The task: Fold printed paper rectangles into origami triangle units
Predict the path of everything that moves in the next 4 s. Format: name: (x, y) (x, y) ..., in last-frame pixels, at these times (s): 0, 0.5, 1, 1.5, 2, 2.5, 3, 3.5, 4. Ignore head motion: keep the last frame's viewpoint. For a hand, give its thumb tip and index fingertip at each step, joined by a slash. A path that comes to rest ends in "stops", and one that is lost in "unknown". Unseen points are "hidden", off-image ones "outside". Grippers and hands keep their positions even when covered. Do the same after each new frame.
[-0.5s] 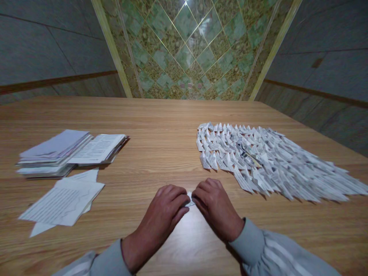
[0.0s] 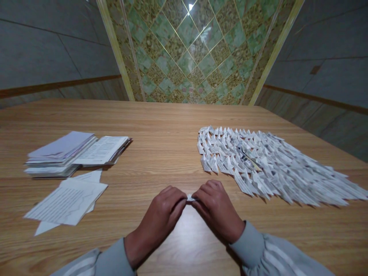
small folded paper origami unit: (190, 199) (191, 205) (189, 206) (189, 207) (190, 206) (190, 209) (191, 209) (191, 222) (187, 201)
left hand: (185, 201)/(187, 206) (189, 207)/(187, 215) (187, 205)/(187, 213) (186, 202)/(186, 208) (184, 201)/(185, 207) (188, 207)/(191, 203) (189, 205)/(188, 215) (197, 218)/(204, 219) (191, 208)/(191, 190)
right hand: (191, 201)/(193, 203) (187, 207)/(191, 207) (188, 208)/(192, 209) (191, 203)/(195, 207) (194, 201)/(198, 206) (194, 202)/(196, 206) (194, 199)/(198, 205) (192, 205)/(194, 208) (190, 206)/(187, 195)

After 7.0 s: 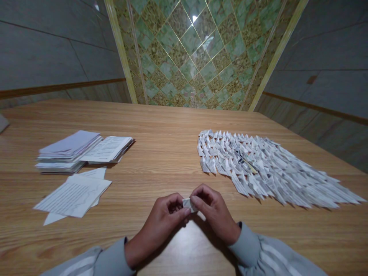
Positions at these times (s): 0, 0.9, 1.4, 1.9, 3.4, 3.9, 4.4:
small folded paper origami unit: (189, 205) (187, 204) (187, 201) (184, 197) (187, 201) (188, 204) (188, 205)
left hand: (193, 208)/(186, 215) (185, 202)/(184, 208) (186, 198)/(187, 203) (186, 197)/(184, 199) (187, 201)/(186, 203) (188, 202)/(187, 208) (187, 202)/(185, 208)
right hand: (191, 198)/(192, 202) (198, 205)/(191, 201) unknown

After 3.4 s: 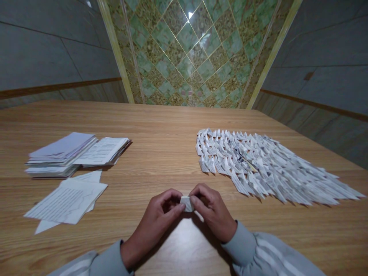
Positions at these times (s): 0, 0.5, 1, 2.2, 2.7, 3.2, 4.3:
small folded paper origami unit: (186, 203) (187, 206) (187, 207) (185, 208) (184, 209) (182, 204) (177, 203)
left hand: (186, 203)/(185, 205) (187, 205)/(186, 210) (186, 204)/(184, 210) (186, 203)/(185, 210) (182, 200)/(182, 212) (179, 198)/(180, 206) (174, 189)/(174, 194)
right hand: (191, 197)/(191, 205) (189, 198)/(190, 204) (188, 200)/(189, 208) (185, 203)/(187, 206) (188, 199)/(189, 207) (192, 197)/(191, 202) (186, 202)/(184, 204)

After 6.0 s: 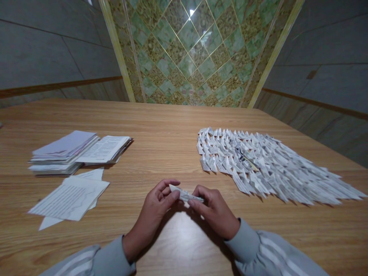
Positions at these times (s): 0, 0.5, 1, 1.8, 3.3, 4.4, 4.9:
small folded paper origami unit: (185, 195) (185, 198) (184, 197) (219, 181) (237, 180) (235, 183) (235, 183)
left hand: (182, 192)/(180, 187) (188, 202)/(181, 201) (182, 191)/(180, 197) (181, 188)/(181, 186) (183, 192)/(183, 189) (181, 192)/(185, 192) (125, 159)/(124, 146)
right hand: (188, 200)/(194, 207) (186, 204)/(191, 209) (187, 200)/(193, 209) (228, 185)/(221, 180) (241, 187)/(242, 180) (219, 191)/(215, 190) (194, 199)/(189, 200)

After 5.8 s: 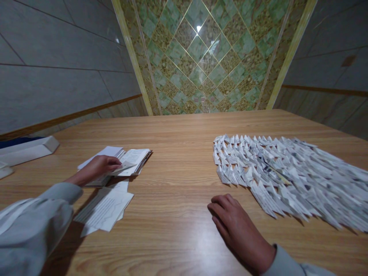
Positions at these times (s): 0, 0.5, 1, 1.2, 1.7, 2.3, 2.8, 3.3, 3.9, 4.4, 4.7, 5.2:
printed paper rectangle: (131, 161) (131, 161) (131, 163) (167, 181) (214, 220) (211, 207) (211, 207) (211, 207) (211, 208) (213, 208) (214, 208) (213, 204)
left hand: (125, 166)/(123, 165) (128, 164)/(118, 170) (130, 159)/(128, 164) (170, 191)/(165, 196) (217, 253)/(214, 220) (198, 229)/(212, 218) (194, 239)/(214, 225) (199, 255)/(215, 223) (202, 255)/(214, 223) (198, 247)/(211, 223) (203, 223)/(205, 224) (209, 216)/(209, 221)
right hand: (215, 216)/(208, 215) (215, 215)/(207, 214) (215, 214)/(205, 204) (212, 220)/(203, 193) (224, 233)/(227, 240) (224, 211)/(227, 217) (224, 207)/(223, 207) (223, 206)/(219, 201) (224, 209)/(220, 207) (233, 214)/(226, 214) (222, 215)/(222, 217) (211, 215)/(218, 223)

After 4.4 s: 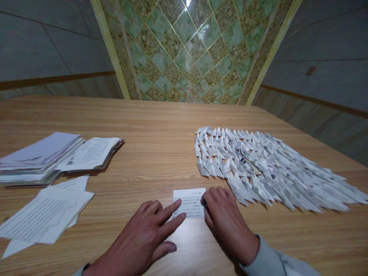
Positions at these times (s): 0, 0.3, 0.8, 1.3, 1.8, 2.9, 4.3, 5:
printed paper rectangle: (190, 203) (189, 203) (188, 199) (190, 204) (183, 214) (184, 209) (182, 209) (186, 202)
left hand: (172, 243)/(186, 218) (179, 219)/(181, 219) (185, 211)/(185, 216) (178, 235)/(187, 224) (174, 225)/(180, 229) (173, 212)/(182, 204) (176, 214)/(186, 207) (173, 213)/(182, 202)
right hand: (209, 206)/(203, 206) (199, 208)/(198, 210) (188, 209)/(194, 217) (195, 211)/(198, 216) (196, 220)/(197, 223) (194, 209)/(195, 205) (201, 213)/(199, 211) (197, 210)/(197, 214)

